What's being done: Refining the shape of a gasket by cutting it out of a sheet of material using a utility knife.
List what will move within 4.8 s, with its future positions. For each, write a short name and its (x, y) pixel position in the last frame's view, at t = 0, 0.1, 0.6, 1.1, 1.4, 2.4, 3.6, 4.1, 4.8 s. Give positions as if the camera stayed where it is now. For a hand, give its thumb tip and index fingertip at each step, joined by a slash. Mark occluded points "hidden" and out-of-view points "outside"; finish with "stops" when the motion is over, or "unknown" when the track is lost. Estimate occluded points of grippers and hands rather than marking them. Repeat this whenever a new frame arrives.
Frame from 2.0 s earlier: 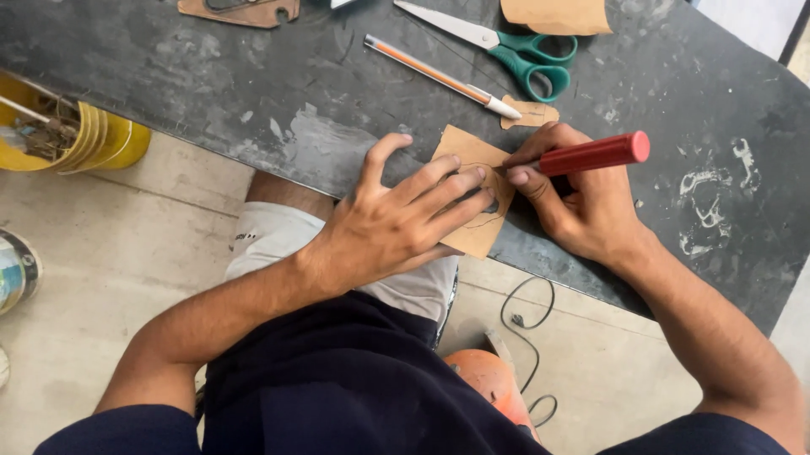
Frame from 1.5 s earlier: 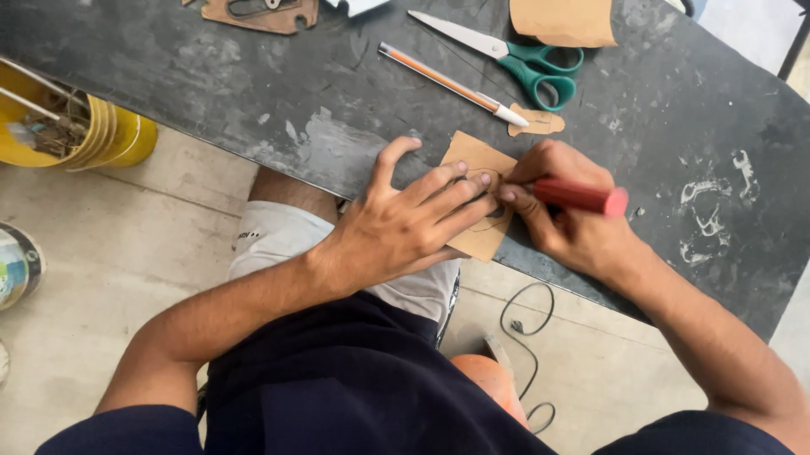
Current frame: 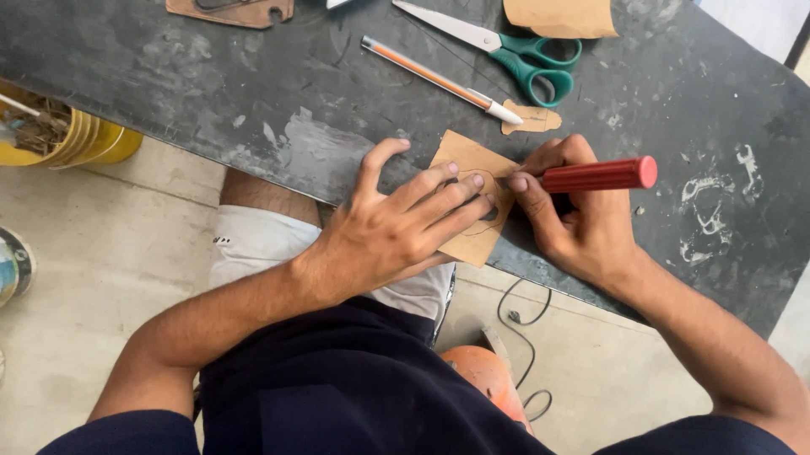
red-handled utility knife: (583, 177) (581, 184) (609, 175) (587, 179) (584, 184) (586, 185) (611, 169) (588, 202) (581, 197)
right hand: (517, 177)/(537, 183) (513, 181)/(531, 183) (540, 169)/(557, 178) (527, 176)/(543, 185) (522, 180)/(542, 188) (527, 180)/(545, 192) (555, 165)/(565, 176) (534, 193)/(549, 198) (518, 192)/(540, 199)

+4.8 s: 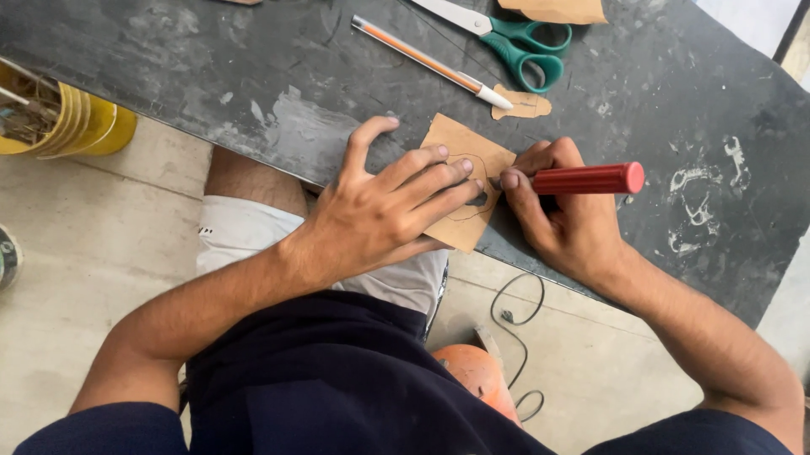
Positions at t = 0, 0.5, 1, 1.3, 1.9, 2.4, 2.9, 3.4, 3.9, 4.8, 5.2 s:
red-handled utility knife: (572, 181) (558, 207) (578, 183) (574, 184) (572, 195) (595, 182) (577, 192) (573, 193) (599, 186) (579, 193) (565, 216)
right hand: (510, 176)/(531, 183) (504, 187)/(526, 194) (517, 179)/(533, 184) (512, 181)/(527, 183) (511, 186)/(531, 192) (531, 181)/(542, 183) (517, 187)/(534, 190) (505, 192)/(522, 193) (531, 190)/(540, 187) (518, 193)/(532, 193) (504, 202)/(521, 204)

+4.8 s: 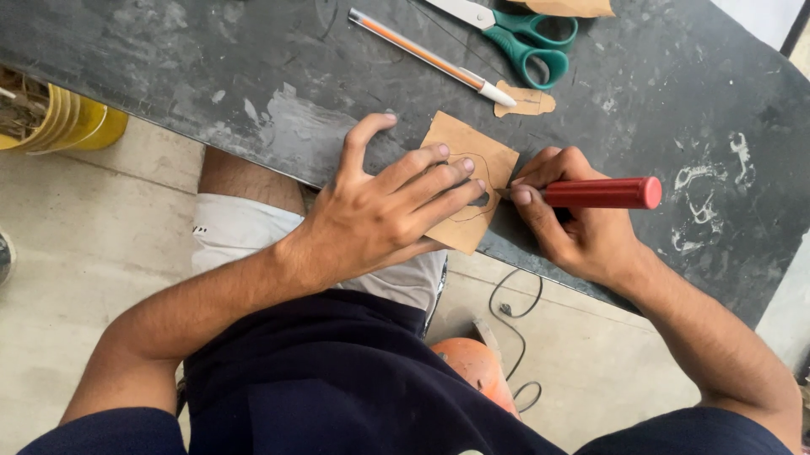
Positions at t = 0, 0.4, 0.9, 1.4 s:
red-handled utility knife: (583, 193) (569, 217) (587, 199) (586, 198)
right hand: (521, 193)/(535, 193) (506, 202)/(524, 204) (525, 194)/(538, 195) (520, 196)/(536, 196)

